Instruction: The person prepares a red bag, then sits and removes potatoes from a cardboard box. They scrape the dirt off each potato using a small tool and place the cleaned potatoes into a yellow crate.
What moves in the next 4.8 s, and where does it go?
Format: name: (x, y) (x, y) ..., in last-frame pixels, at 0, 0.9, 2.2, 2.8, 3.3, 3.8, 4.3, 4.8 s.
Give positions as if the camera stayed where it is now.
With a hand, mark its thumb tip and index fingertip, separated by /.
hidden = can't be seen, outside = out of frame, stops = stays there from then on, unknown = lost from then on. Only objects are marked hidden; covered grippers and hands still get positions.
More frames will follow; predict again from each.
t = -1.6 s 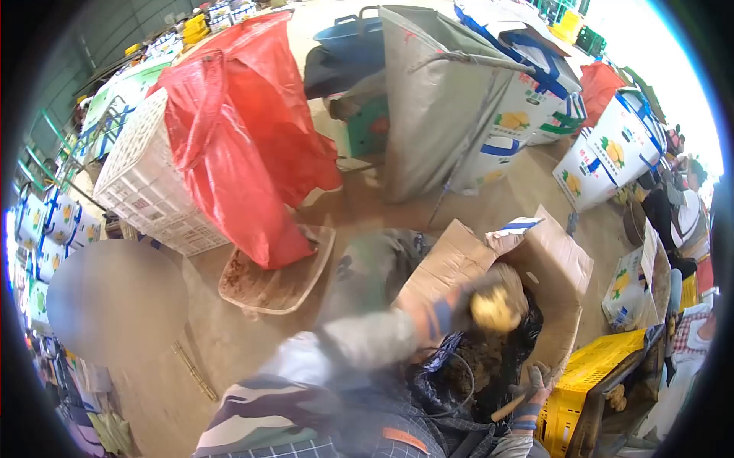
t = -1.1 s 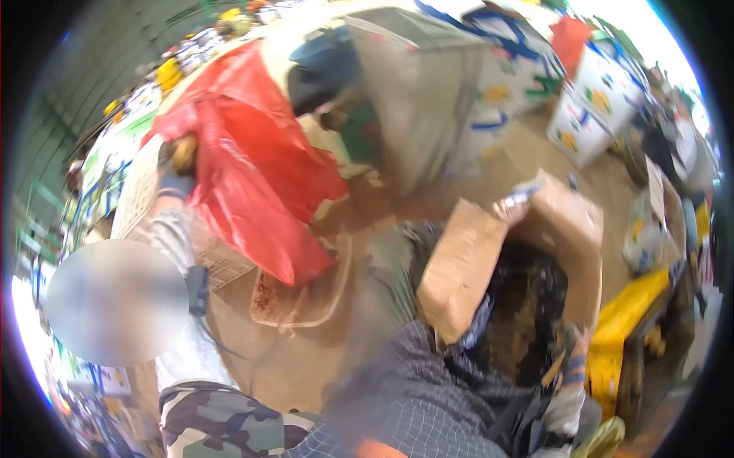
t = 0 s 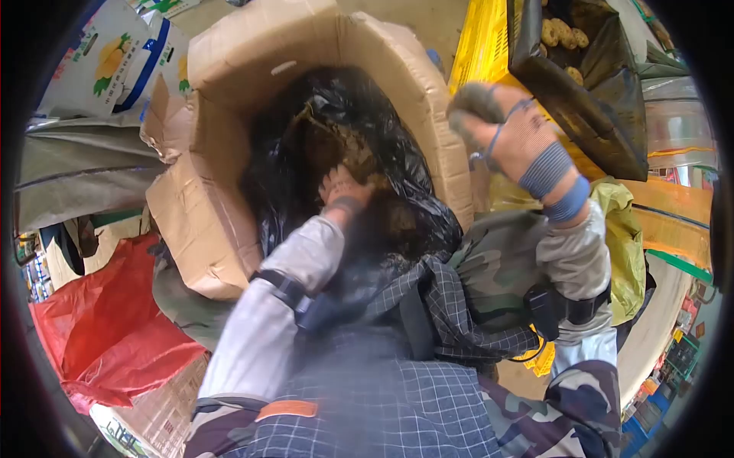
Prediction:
small knife with wooden handle: (482, 143) (506, 77) (504, 92) (493, 86) (393, 151) (438, 155) (437, 145) (424, 123)
half-muddy oblong potato: hidden hidden hidden (366, 207) (326, 201) (134, 268) (105, 418) hidden
left hand: (371, 183)/(342, 165) (362, 198)/(356, 180) (377, 234)/(374, 217) (368, 186)/(366, 189) (267, 185)/(319, 170) (103, 270)/(119, 247) (98, 428)/(98, 417) (99, 342)/(89, 327)
right hand: (459, 120)/(459, 100) (468, 89)/(456, 80) (471, 95)/(459, 93) (461, 96)/(455, 94) (386, 172)/(386, 136) (416, 135)/(416, 129) (416, 115)/(422, 118) (399, 140)/(404, 127)

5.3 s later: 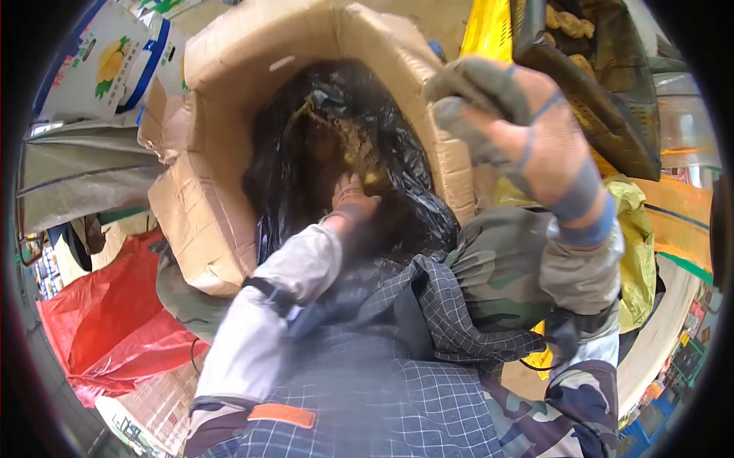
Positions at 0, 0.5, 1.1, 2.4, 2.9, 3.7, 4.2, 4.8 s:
small knife with wooden handle: (464, 91) (531, 64) (379, 156) (364, 179) (346, 192) (353, 198) (348, 169) (339, 165)
large dirt-speckled potato: hidden hidden (321, 209) (306, 213) (296, 225) (299, 215) (291, 208) (266, 222)
left hand: (376, 199)/(356, 176) (397, 206)/(386, 171) (261, 197)/(319, 198) (276, 231)/(298, 196) (247, 213)/(300, 194) (266, 215)/(294, 196) (254, 203)/(297, 188) (243, 205)/(294, 190)
right hand: (448, 108)/(438, 93) (494, 74)/(464, 64) (370, 176)/(370, 153) (352, 199)/(356, 164) (306, 193)/(322, 191) (342, 211)/(336, 179) (339, 185)/(344, 152) (331, 187)/(338, 142)

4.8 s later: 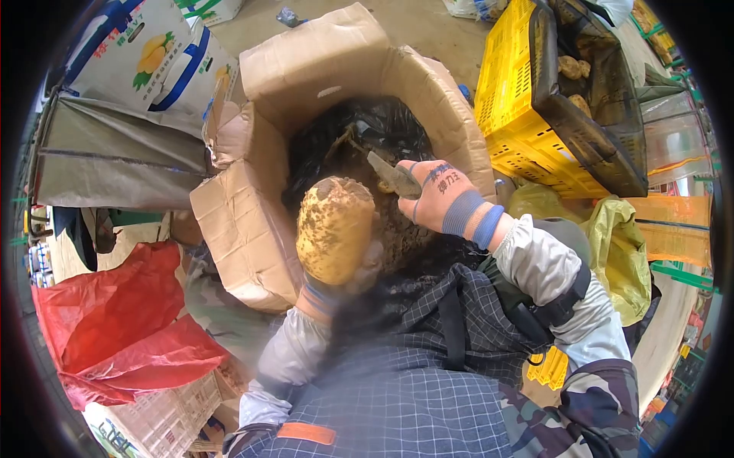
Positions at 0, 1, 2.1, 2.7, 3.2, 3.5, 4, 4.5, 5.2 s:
small knife with wooden handle: (405, 184) (380, 189) (536, 106) (530, 100) (525, 101) (463, 150) (425, 194) (443, 139) (512, 116)
black plastic liner bag: (365, 166) (365, 166) (365, 166) (365, 166) (365, 166) (365, 166) (365, 166) (373, 200) (396, 201)
large dirt-speckled potato: (335, 229) (357, 249) hidden hidden hidden hidden hidden hidden hidden
small round potato: hidden hidden hidden hidden (397, 191) (411, 213) (109, 159) hidden hidden
left hand: (313, 211)/(363, 203) (366, 233)/(380, 221) (390, 216)/(370, 200) (390, 199)/(380, 178) (394, 191)/(390, 184) (409, 243)/(398, 180) (385, 255)/(395, 212) unknown
right hand: (400, 202)/(402, 166) (377, 263)/(367, 201) (504, 122)/(509, 104) (494, 98)/(482, 109) (490, 105)/(483, 112) (440, 175)/(436, 162) (414, 215)/(409, 190) (426, 166)/(426, 133) (510, 153)/(510, 141)

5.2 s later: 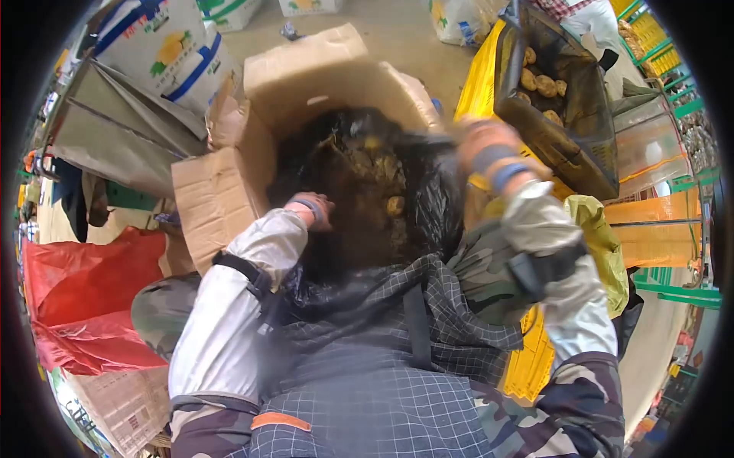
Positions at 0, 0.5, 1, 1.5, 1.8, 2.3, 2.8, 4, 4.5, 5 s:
small knife with wooden handle: (466, 112) (504, 104) (498, 118) (500, 116) (491, 122) (469, 124) (393, 206) (396, 188) (403, 193) (477, 175)
black plastic liner bag: (369, 200) (373, 196) (366, 200) (378, 168) (379, 174) (365, 171) stops
large smooth yellow potato: hidden hidden hidden hidden hidden (353, 163) (344, 201) (347, 175) (330, 175) (443, 102)
left hand: (329, 226)/(329, 208) (335, 173)/(327, 172) (359, 126)/(353, 111) (366, 135)/(360, 116) (377, 159)/(374, 127) (342, 142)/(351, 148) (311, 175)/(332, 173) (308, 157)/(329, 154) (294, 151)/(328, 142) (331, 171)/(330, 162)
right hand: (466, 145)/(468, 137) (497, 112)/(509, 103) (472, 123)/(466, 112) (465, 116)/(464, 116) (465, 128)/(459, 119) (446, 128)/(446, 119) (356, 212)/(352, 194) (362, 180)/(358, 164) (370, 174)/(360, 172) (491, 103)/(453, 105)

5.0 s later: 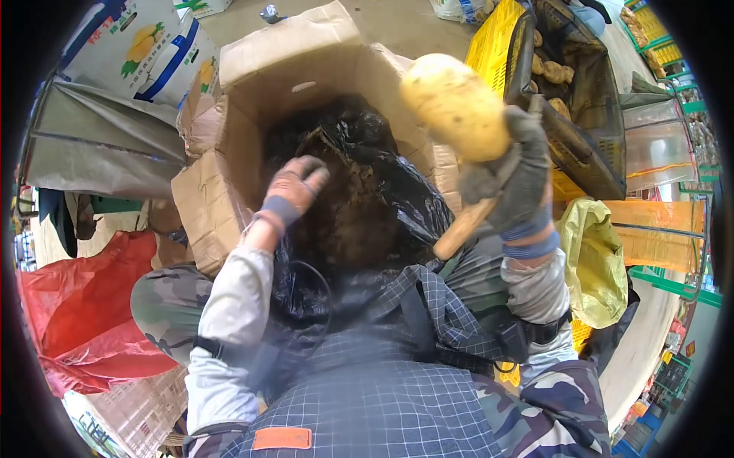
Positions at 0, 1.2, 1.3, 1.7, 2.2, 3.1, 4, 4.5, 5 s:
small knife with wooden handle: (491, 197) (407, 175) (401, 173) (508, 141) (521, 141) (522, 139) (489, 180) (465, 207) (542, 132)
black plastic liner bag: (358, 200) (358, 200) (358, 200) (370, 182) (382, 183) (392, 171) (362, 182) stops
oval yellow potato: hidden hidden hidden hidden hidden hidden (376, 205) (462, 107) hidden
small yellow potato: hidden hidden hidden hidden hidden hidden (313, 225) (293, 236) hidden
left hand: (322, 173)/(320, 161) (380, 204)/(376, 198) (384, 205)/(381, 201) (386, 201)/(382, 182) (375, 185)/(373, 171) (390, 228)/(384, 211) (344, 182)/(363, 199) (312, 219)/(325, 205) unknown
right hand: (514, 113)/(466, 109) (486, 130)/(478, 111) (401, 180)/(407, 150) (494, 149)/(500, 136) (505, 152)/(513, 138) (501, 146)/(502, 139) (402, 234)/(398, 163) (514, 127)/(472, 120) (556, 80)/(535, 56)

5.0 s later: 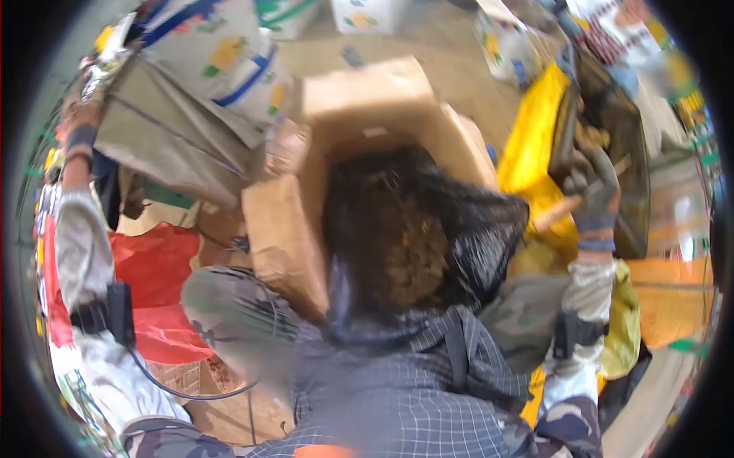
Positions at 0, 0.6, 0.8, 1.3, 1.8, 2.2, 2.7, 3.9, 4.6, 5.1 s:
small knife with wooden handle: (573, 200) (556, 170) (569, 177) (540, 190) (447, 246) (436, 240) (448, 235) (523, 240) (560, 220) (573, 241)
plump spotted potato: hidden hidden hidden (408, 241) (399, 252) (401, 251) (415, 247) (508, 165) (546, 164) (574, 168)
left hand: (94, 83)/(87, 76) (414, 218)/(422, 203) (402, 205)/(406, 197) (403, 252)/(420, 227) (371, 244)/(403, 238) (388, 266)/(405, 225) (399, 256)/(406, 224) (361, 212)/(364, 198) (385, 225)/(384, 212) (393, 213)/(392, 192)
right hand: (588, 157)/(574, 135) (527, 169)/(512, 159) (537, 172)/(523, 158) (515, 187)/(507, 175) (427, 271)/(417, 223) (423, 274)/(417, 217) (425, 255)/(426, 242) (529, 169)/(510, 175) (573, 180)/(548, 174) (585, 177)/(571, 174)

